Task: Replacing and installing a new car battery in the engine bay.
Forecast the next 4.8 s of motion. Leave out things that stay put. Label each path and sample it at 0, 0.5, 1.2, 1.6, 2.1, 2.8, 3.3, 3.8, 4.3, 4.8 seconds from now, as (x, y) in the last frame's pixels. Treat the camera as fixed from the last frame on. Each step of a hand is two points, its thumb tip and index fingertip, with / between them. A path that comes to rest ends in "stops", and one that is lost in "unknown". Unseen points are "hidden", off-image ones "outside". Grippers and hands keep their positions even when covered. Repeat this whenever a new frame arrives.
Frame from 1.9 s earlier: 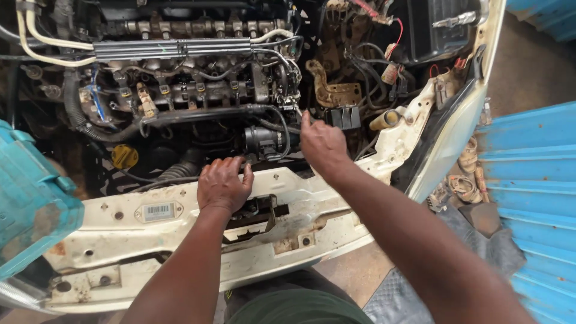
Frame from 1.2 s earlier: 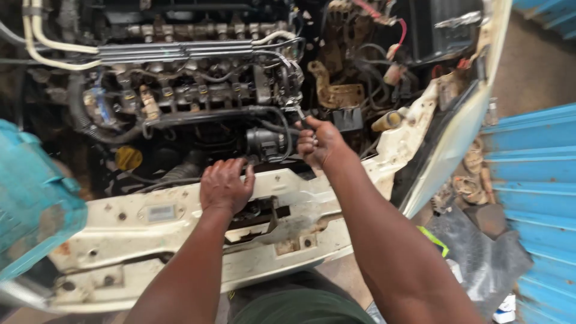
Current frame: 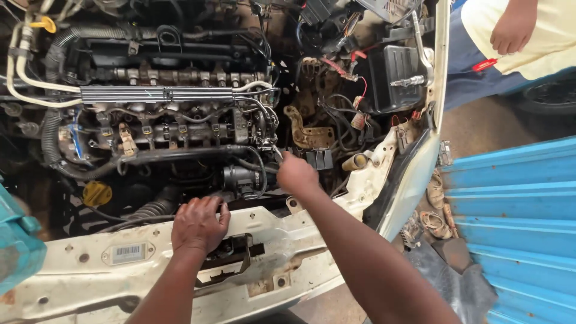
black-handled socket driver: (280, 156) (279, 156) (274, 156) (271, 166) (271, 188) (267, 281) (270, 274) (285, 256) (260, 250) (285, 263)
silver ratchet wrench: hidden hidden hidden hidden hidden hidden (151, 303) (244, 299) (291, 276) (341, 259)
left hand: (224, 207)/(218, 202) (223, 207)/(218, 204) (220, 207)/(213, 208) (216, 212)/(210, 214) (217, 219)/(208, 195) (160, 279)/(152, 267) (150, 283)/(143, 275) (240, 254)/(248, 242) (245, 236)/(263, 243) (290, 262)/(295, 260)
right hand: (279, 162)/(281, 162) (279, 159)/(282, 155) (272, 156)/(277, 158) (271, 156)/(266, 166) (269, 174)/(264, 178) (268, 274)/(259, 265) (268, 271)/(259, 263) (289, 264)/(285, 241) (294, 290)/(282, 278) (351, 247)/(340, 265)

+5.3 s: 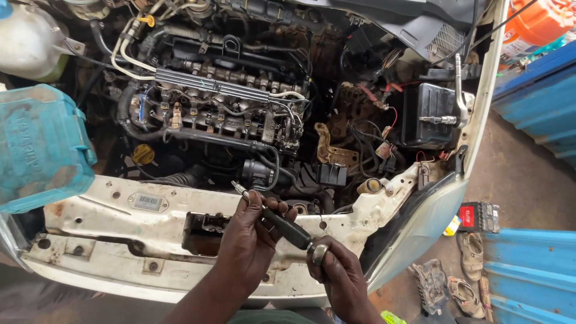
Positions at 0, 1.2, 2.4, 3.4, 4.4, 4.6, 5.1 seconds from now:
black-handled socket driver: (275, 219) (288, 175) (291, 171) (296, 173) (286, 276) (289, 270) (293, 269)
silver ratchet wrench: (318, 256) (295, 196) (289, 182) (301, 186) (331, 258) (330, 247) (330, 245)
left hand: (250, 193)/(262, 202) (292, 166)/(298, 172) (296, 162)/(303, 162) (302, 167)/(301, 162) (191, 274)/(196, 265) (191, 276)/(195, 268) (192, 254)/(195, 245)
right hand: (331, 254)/(316, 259) (304, 201)/(305, 192) (286, 188)/(303, 172) (289, 189)/(297, 196) (299, 289)/(305, 279) (304, 280)/(305, 263) (306, 272)/(314, 253)

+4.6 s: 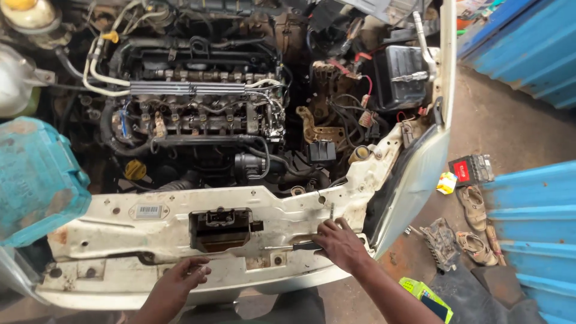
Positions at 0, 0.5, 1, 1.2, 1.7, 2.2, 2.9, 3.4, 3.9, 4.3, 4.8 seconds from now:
left hand: (204, 271)/(207, 264) (201, 248)/(203, 241) (220, 175)/(216, 175) (215, 181)/(212, 180) (202, 201)/(201, 196) (206, 187)/(202, 185) (204, 193)/(201, 190) (210, 187)/(206, 185) stops
right hand: (314, 254)/(312, 238) (314, 245)/(318, 226) (303, 133)/(303, 125) (284, 114)/(285, 106) (281, 107)/(282, 104) (285, 114)/(287, 109) (280, 120)/(280, 113) (277, 118)/(276, 111) (275, 119)/(275, 109) (275, 117)/(277, 104) (277, 116)/(274, 102)

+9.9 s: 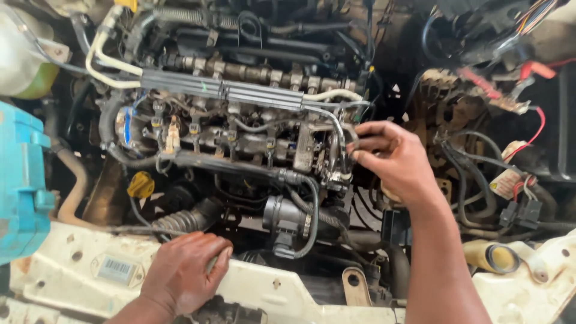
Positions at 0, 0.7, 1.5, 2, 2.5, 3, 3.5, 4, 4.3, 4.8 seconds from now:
black cable bundle with connectors: (486, 169) (486, 169) (486, 169) (465, 174) (493, 231) (525, 248) (510, 248) (489, 243) (499, 239) (498, 230)
left hand: (227, 252)/(227, 245) (227, 258)/(223, 254) (221, 257)/(218, 253) (221, 252)/(219, 249) (220, 247)/(219, 240) (223, 240)/(224, 235) stops
right hand: (355, 154)/(354, 133) (303, 91)/(331, 90) (339, 89)/(343, 83) (441, 199)/(461, 187) (491, 236)/(523, 230) (521, 278)/(549, 283) (488, 276)/(524, 288) (475, 286)/(491, 300) (496, 297)/(499, 300) (512, 298)/(540, 322)

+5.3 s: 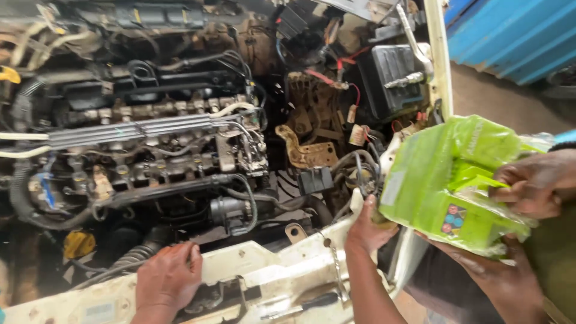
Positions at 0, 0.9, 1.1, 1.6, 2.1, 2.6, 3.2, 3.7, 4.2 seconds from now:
black cable bundle with connectors: (362, 167) (363, 175) (363, 185) (362, 187) (362, 189) hidden hidden (365, 179) (366, 183)

